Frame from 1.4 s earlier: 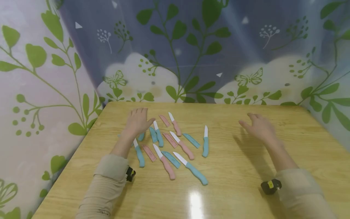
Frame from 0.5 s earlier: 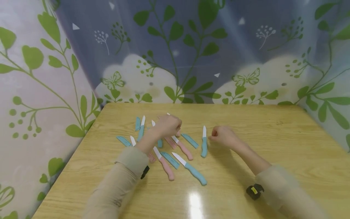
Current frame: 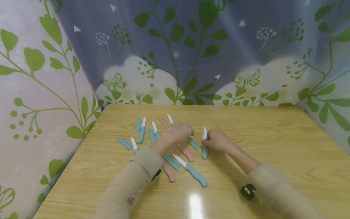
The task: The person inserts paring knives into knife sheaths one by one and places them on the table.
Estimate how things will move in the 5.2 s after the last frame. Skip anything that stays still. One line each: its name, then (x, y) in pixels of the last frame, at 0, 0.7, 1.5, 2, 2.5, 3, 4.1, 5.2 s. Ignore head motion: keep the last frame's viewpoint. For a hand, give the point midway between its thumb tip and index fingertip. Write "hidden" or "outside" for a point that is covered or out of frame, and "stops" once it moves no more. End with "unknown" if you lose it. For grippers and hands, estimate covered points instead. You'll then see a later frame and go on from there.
blue-handled paring knife: (205, 144) (207, 144) (212, 141) (213, 136) (209, 138) (206, 140) (196, 138) (194, 135)
blue knife sheath: (192, 143) (195, 143) (193, 132) (185, 127) (182, 124) (180, 124) (175, 117) (177, 117)
left hand: (190, 137) (193, 148) (190, 130) (185, 124) (181, 120) (181, 122) (178, 113) (182, 114)
right hand: (204, 142) (207, 143) (211, 142) (213, 138) (210, 140) (208, 141) (198, 141) (193, 136)

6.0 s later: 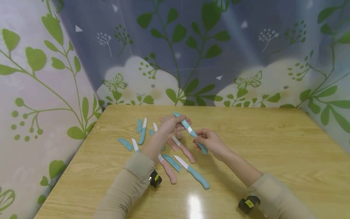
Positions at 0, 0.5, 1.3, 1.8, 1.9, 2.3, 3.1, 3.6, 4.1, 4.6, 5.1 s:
blue-handled paring knife: (195, 135) (195, 134) (204, 134) (245, 129) (253, 128) (271, 131) (278, 134) (279, 134) (279, 134) (281, 137) (281, 137)
blue knife sheath: (181, 119) (184, 120) (192, 122) (236, 115) (245, 114) (267, 118) (274, 125) stops
pink knife sheath: (162, 120) (162, 120) (162, 120) (162, 120) (162, 120) (162, 120) hidden hidden hidden hidden (171, 114)
left hand: (186, 117) (188, 118) (189, 118) (176, 115) (173, 114) (165, 119) (167, 124) (168, 123) (169, 124) (172, 123) (169, 116)
right hand: (194, 135) (194, 135) (205, 137) (240, 130) (247, 130) (267, 132) (273, 138) unknown

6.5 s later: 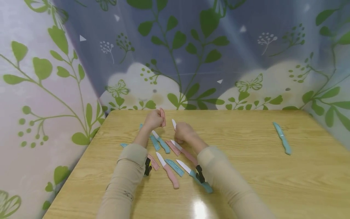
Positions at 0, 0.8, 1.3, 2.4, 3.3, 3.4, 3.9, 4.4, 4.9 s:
pink-handled paring knife: (177, 131) (184, 127) (187, 123) (187, 128) stops
pink knife sheath: (163, 117) (161, 116) (159, 112) (165, 111) (168, 112) (168, 112) (172, 112) stops
left hand: (165, 118) (164, 116) (161, 110) (168, 109) (170, 110) (170, 110) (173, 110) stops
right hand: (180, 137) (183, 128) (189, 125) (185, 129) stops

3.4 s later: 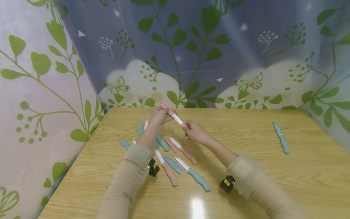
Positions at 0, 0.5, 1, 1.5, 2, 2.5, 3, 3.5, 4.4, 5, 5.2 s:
pink-handled paring knife: (185, 127) (186, 125) (186, 126) (187, 125) (187, 124) (188, 124) (190, 124) (200, 124) (240, 130) (267, 133) (267, 134)
pink knife sheath: (167, 110) (171, 110) (171, 110) (173, 110) (175, 111) (178, 112) (179, 114) (185, 118) (233, 122) (264, 124) (264, 124)
left hand: (170, 108) (173, 108) (173, 108) (174, 109) (177, 110) (179, 111) (181, 112) (180, 117) (175, 142) stops
right hand: (183, 126) (183, 125) (183, 125) (184, 125) (184, 124) (184, 123) (187, 124) (199, 126) unknown

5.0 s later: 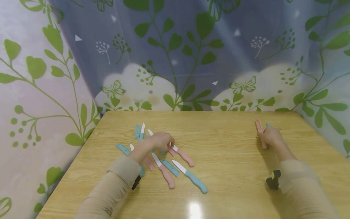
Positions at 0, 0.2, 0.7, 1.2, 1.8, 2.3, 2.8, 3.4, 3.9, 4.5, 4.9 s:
pink-handled paring knife: (180, 153) (180, 153) (182, 152) (183, 151) (183, 151) (183, 151) (184, 151) (184, 152) (185, 150) (194, 150) (198, 142)
pink knife sheath: (171, 150) (171, 150) (172, 148) (173, 146) (175, 147) (173, 145) (171, 135) (166, 127) (166, 124) stops
left hand: (171, 146) (170, 146) (170, 145) (171, 145) (173, 145) (172, 144) (173, 134) (168, 123) (166, 119) stops

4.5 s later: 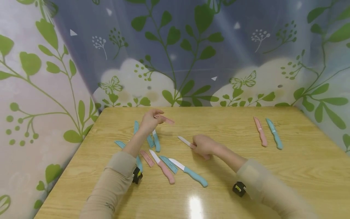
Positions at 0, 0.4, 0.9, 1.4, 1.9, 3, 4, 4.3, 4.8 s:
pink-handled paring knife: (194, 147) (197, 138) (199, 135) (198, 135) (196, 136) (187, 134) stops
pink knife sheath: (166, 119) (167, 119) (167, 117) (169, 120) (169, 117) (166, 113) (168, 114) (169, 115) (172, 115)
left hand: (166, 114) (167, 116) (168, 115) (169, 117) (171, 115) (170, 106) (170, 108) (171, 108) (174, 108)
right hand: (192, 146) (196, 138) (197, 135) (197, 134) (193, 135) (184, 132) (183, 133) (182, 132) (182, 130)

